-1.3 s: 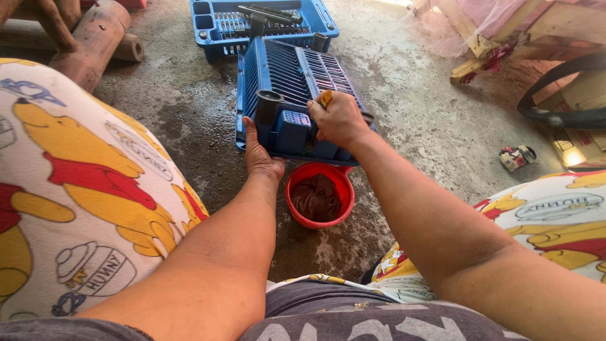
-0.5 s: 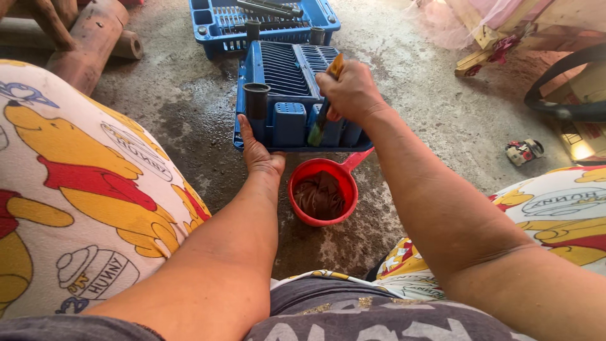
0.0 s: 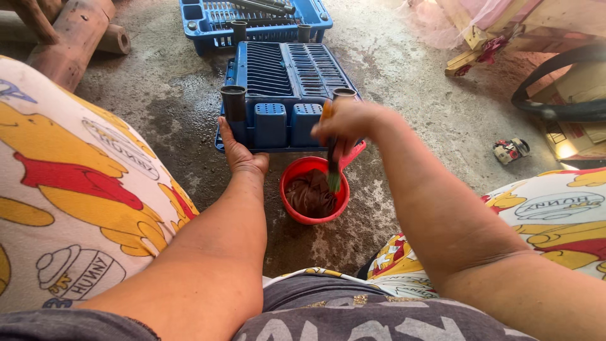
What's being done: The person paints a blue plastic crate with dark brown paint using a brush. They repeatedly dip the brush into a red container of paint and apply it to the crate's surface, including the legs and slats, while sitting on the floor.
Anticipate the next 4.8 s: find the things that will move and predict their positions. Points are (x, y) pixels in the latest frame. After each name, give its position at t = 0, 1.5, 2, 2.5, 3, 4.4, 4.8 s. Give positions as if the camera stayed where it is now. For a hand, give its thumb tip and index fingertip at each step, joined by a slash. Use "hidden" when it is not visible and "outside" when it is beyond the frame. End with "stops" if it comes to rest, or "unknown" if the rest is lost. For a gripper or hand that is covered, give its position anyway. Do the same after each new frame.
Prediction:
green-bristled brush with orange and black handle: (331, 147) (313, 119) (307, 120) (310, 114) (280, 128) (328, 141) (319, 181)
left hand: (218, 118)/(235, 110) (224, 117)/(242, 112) (224, 118)/(241, 113) (225, 117)/(244, 111) (201, 133)/(239, 108) (194, 128)/(223, 116) (202, 132)/(235, 118)
right hand: (319, 130)/(328, 139) (305, 116)/(312, 119) (294, 114)/(305, 124) (303, 98)/(306, 110) (271, 125)/(273, 125) (324, 134)/(325, 136) (311, 181)/(314, 183)

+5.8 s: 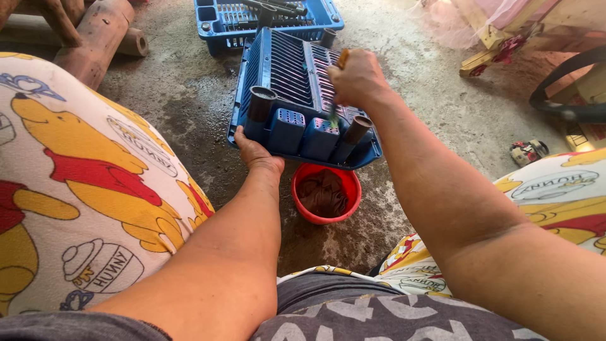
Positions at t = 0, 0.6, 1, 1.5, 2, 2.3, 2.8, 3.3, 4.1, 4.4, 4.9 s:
green-bristled brush with orange and black handle: (337, 90) (296, 76) (297, 78) (336, 87) (295, 81) (279, 67) (277, 74) (313, 89) (328, 189) (383, 89) (359, 115)
left hand: (236, 128)/(256, 120) (239, 125)/(257, 115) (243, 121)/(260, 114) (245, 121)/(264, 112) (241, 128)/(259, 116) (245, 123)/(262, 115) (243, 124)/(260, 114) (235, 130)/(252, 118) (222, 133)/(242, 120) (216, 134)/(236, 122) (217, 134)/(235, 131)
right hand: (326, 73)/(332, 81) (289, 69)/(293, 70) (288, 72)/(291, 71) (318, 88)/(324, 91) (282, 79)/(287, 81) (264, 55)/(272, 62) (264, 72)/(277, 82) (297, 74)/(303, 99) (323, 188)/(327, 186) (376, 78)/(377, 84) (356, 103)/(359, 110)

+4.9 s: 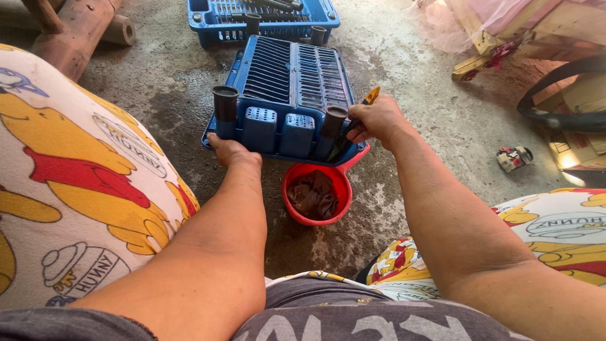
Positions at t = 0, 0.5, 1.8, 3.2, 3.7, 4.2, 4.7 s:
blue slatted plastic crate with legs: (287, 98) (290, 94) (286, 94) (289, 94) (286, 98) (283, 90) (276, 91)
green-bristled brush with orange and black handle: (355, 121) (375, 120) (344, 131) (387, 89) (356, 96) (347, 129) (370, 116)
left hand: (209, 135)/(227, 132) (209, 118)/(232, 120) (204, 116)/(221, 129) (209, 122)/(223, 130) (207, 124)/(221, 124) (202, 122)/(219, 129) (192, 117)/(211, 120)
right hand: (353, 108)/(355, 115) (376, 102)/(377, 102) (342, 123)/(340, 120) (393, 64)/(398, 72) (348, 88)/(351, 89) (350, 115)/(351, 113) (372, 97)/(373, 96)

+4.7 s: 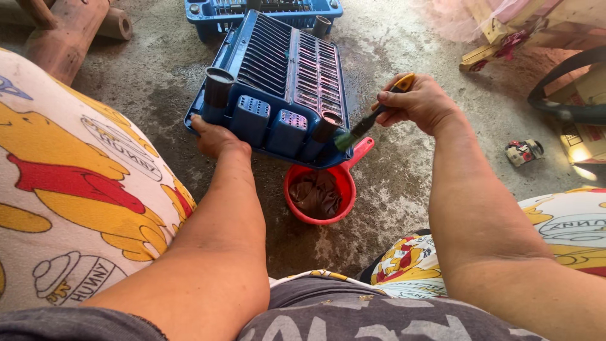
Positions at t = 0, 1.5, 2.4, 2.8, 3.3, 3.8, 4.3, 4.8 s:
green-bristled brush with orange and black handle: (375, 114) (367, 165) (362, 70) (364, 48) (330, 35) (300, 36) (290, 74) (335, 98)
left hand: (192, 116)/(212, 118) (175, 107)/(197, 109) (169, 96)/(187, 102) (165, 90)/(183, 96) (171, 87)/(190, 92) (175, 92)/(193, 98) (178, 94)/(196, 100) (169, 94)/(184, 101)
right hand: (377, 93)/(379, 93) (375, 147)/(368, 150) (363, 53)/(366, 55) (369, 30)/(373, 30) (336, 10)/(339, 14) (299, 16)/(300, 20) (299, 41)/(300, 45) (334, 76)/(334, 80)

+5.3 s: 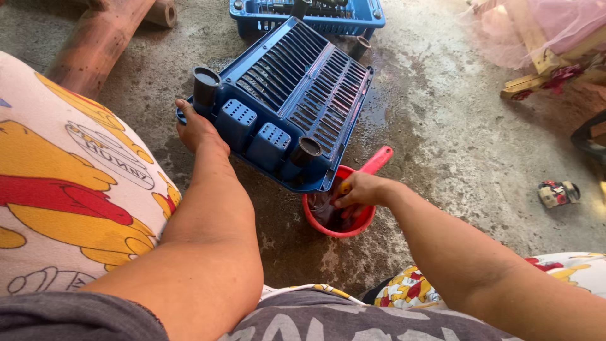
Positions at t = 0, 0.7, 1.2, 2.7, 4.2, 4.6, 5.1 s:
blue slatted plastic crate with legs: (284, 101) (278, 103) (279, 105) (300, 107) (320, 114) (317, 112) (326, 109)
green-bristled brush with orange and black handle: (339, 197) (351, 77) (360, 103) (373, 153) (320, 186) (408, 135) (319, 117)
left hand: (176, 98)/(187, 111) (183, 97)/(185, 106) (179, 98)/(182, 104) (178, 115)/(201, 112) (289, 140)/(293, 138) (289, 138)/(292, 136) (299, 145)/(303, 136)
right hand: (338, 204)/(334, 204) (349, 64)/(348, 64) (369, 87)/(369, 89) (390, 111)/(372, 125) (314, 187)/(314, 188) (411, 120)/(410, 124) (317, 106)/(316, 110)

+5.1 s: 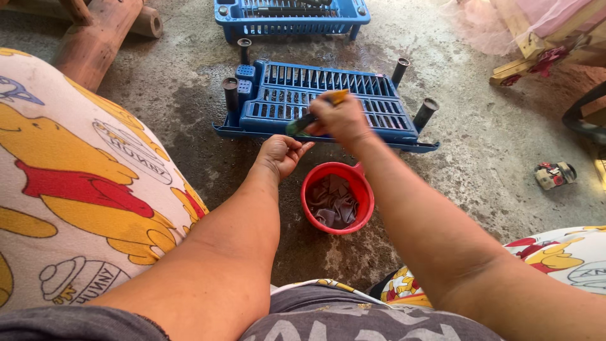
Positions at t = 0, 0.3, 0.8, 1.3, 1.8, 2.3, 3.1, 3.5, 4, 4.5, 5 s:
blue slatted plastic crate with legs: (322, 107) (316, 110) (313, 106) (334, 106) (326, 111) (327, 106) (326, 111) (309, 108) (287, 100) (285, 96) (280, 100)
green-bristled brush with orange and black handle: (316, 114) (397, 118) (349, 109) (304, 96) (278, 94) (285, 56) (394, 101) (358, 109) (379, 117) (328, 191) (316, 120)
left hand: (298, 143)/(301, 135) (293, 143)/(295, 141) (236, 116)/(284, 126) (255, 117)/(298, 126) (295, 130)/(304, 134) (296, 128)/(304, 132) (297, 131)/(302, 133) (281, 115)/(288, 114) (290, 109)/(294, 109) (285, 110)/(296, 115) (281, 121)/(305, 126)
right hand: (313, 103)/(312, 107) (397, 107)/(399, 109) (353, 95)/(353, 97) (302, 88)/(302, 90) (278, 82)/(279, 85) (277, 47)/(279, 51) (389, 88)/(392, 91) (361, 96)/(362, 98) (383, 105)/(381, 109) (325, 199)/(324, 198) (312, 115)/(312, 115)

